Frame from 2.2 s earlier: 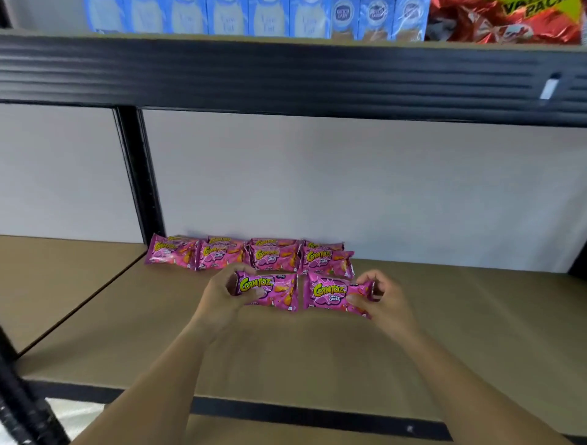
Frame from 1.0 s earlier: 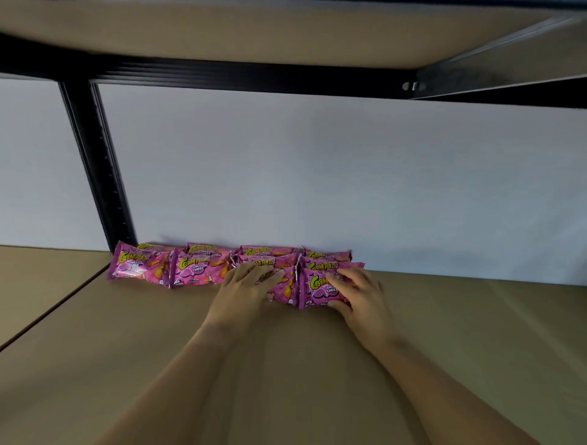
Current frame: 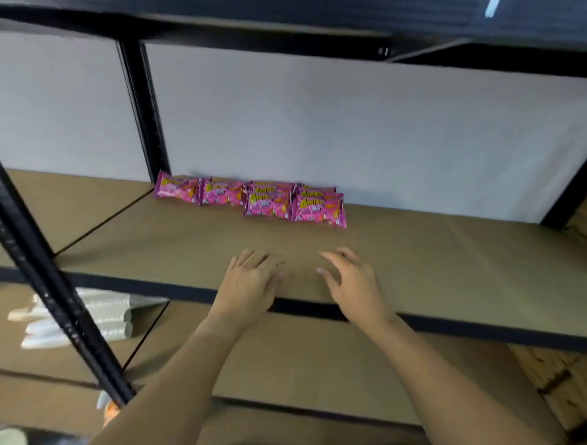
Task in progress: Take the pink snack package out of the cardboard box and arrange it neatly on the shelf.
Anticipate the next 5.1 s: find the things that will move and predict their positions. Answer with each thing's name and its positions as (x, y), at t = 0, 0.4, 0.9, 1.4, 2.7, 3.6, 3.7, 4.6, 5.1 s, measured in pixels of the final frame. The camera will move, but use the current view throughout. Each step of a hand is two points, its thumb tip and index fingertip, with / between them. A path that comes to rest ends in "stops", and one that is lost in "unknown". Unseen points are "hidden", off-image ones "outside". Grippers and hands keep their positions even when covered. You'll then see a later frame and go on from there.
pink snack package: hidden hidden outside outside (256, 444) (178, 263) (169, 243) (176, 198) (180, 198)
pink snack package: hidden hidden outside outside outside (260, 270) (251, 250) (210, 197) (211, 198)
left hand: (279, 275)/(283, 264) (287, 412)/(289, 399) outside outside outside/(256, 433) (185, 272)/(192, 245) (178, 250)/(183, 223) (171, 192)/(178, 184) (174, 193)/(181, 182)
right hand: (320, 268)/(322, 252) (305, 411)/(307, 394) outside outside outside/(306, 437) (258, 275)/(250, 241) (250, 255)/(242, 223) (215, 199)/(210, 183) (217, 195)/(214, 178)

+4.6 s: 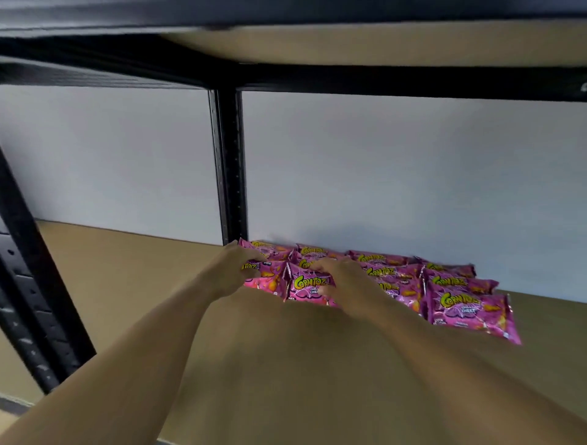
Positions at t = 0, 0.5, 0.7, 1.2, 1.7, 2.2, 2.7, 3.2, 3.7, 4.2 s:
left hand: (259, 273)/(265, 259) (258, 271)/(266, 254) (263, 273)/(268, 247) (264, 281)/(266, 267) (303, 356)/(307, 337) outside outside outside outside outside
right hand: (320, 287)/(311, 263) (319, 279)/(312, 254) (314, 284)/(309, 255) (318, 305)/(311, 279) (362, 359)/(361, 337) outside outside outside outside outside

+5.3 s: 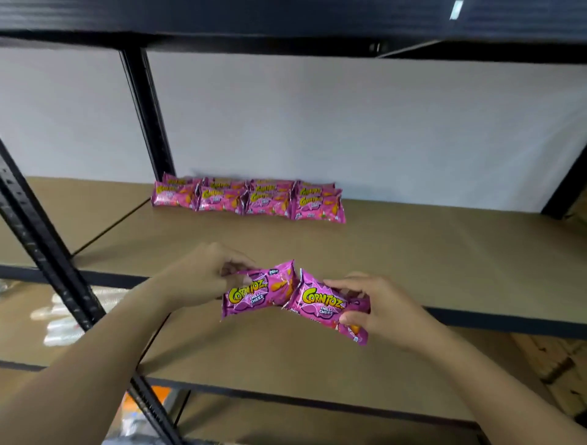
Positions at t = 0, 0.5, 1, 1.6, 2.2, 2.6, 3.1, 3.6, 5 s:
pink snack package: (259, 289) (267, 222) (270, 211) (272, 210) (269, 212) (264, 212) stops
pink snack package: (328, 306) (324, 226) (315, 216) (311, 217) (314, 216) (318, 220) stops
left hand: (250, 281)/(262, 272) (258, 211)/(270, 206) (260, 202)/(267, 195) (268, 220)/(272, 204) (263, 237)/(268, 212) (257, 274)/(257, 267) outside/(238, 444) outside outside
right hand: (345, 319)/(317, 280) (344, 233)/(322, 211) (327, 217)/(315, 200) (317, 222)/(313, 207) (321, 239)/(320, 217) (299, 285)/(299, 277) (275, 441)/(274, 427) outside outside

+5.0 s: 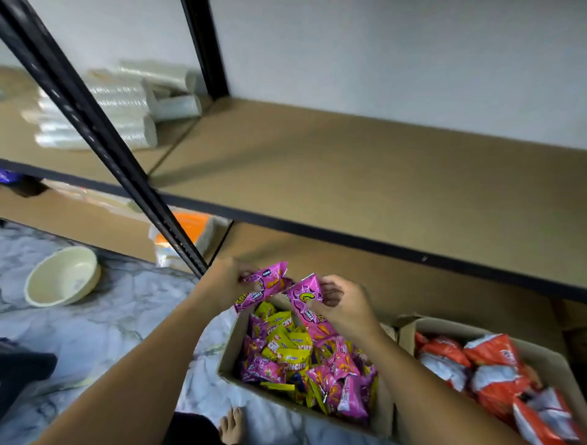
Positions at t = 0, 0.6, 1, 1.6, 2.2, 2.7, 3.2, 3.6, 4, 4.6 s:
pink snack package: (262, 284) outside outside outside outside outside outside outside stops
pink snack package: (308, 303) outside hidden outside outside outside outside outside stops
left hand: (258, 287)/(253, 280) outside outside outside outside outside outside outside (373, 113)/(370, 90) (293, 349)/(295, 334)
right hand: (305, 305)/(313, 288) outside unknown

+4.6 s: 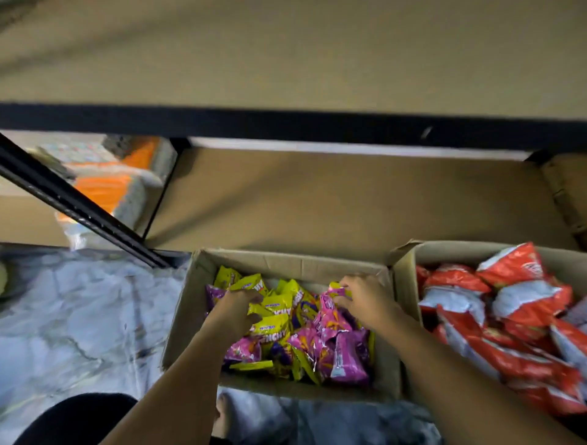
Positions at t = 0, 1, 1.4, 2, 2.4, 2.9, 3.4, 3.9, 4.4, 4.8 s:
pink snack package: hidden (254, 325) (258, 270) hidden hidden hidden hidden hidden hidden hidden
pink snack package: (332, 310) (323, 305) (338, 265) hidden hidden hidden hidden hidden hidden hidden
left hand: (261, 318)/(262, 298) (249, 342)/(250, 321) (257, 289)/(257, 258) unknown
right hand: (333, 297)/(341, 290) (333, 327)/(331, 300) (367, 283)/(339, 253) unknown

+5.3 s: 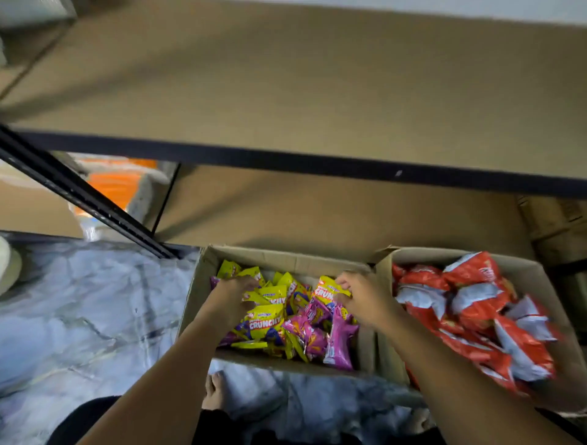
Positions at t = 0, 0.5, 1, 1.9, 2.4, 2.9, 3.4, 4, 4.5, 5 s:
pink snack package: (229, 337) (229, 338) (230, 338) (240, 251) hidden hidden hidden hidden hidden hidden
pink snack package: (339, 341) (336, 340) (331, 336) (320, 253) hidden hidden hidden hidden hidden hidden
left hand: (253, 305)/(257, 285) (231, 346)/(230, 331) (231, 343)/(226, 316) (248, 277)/(239, 231) unknown
right hand: (335, 296)/(338, 287) (309, 347)/(334, 316) (321, 333)/(334, 306) (310, 267)/(316, 247) unknown

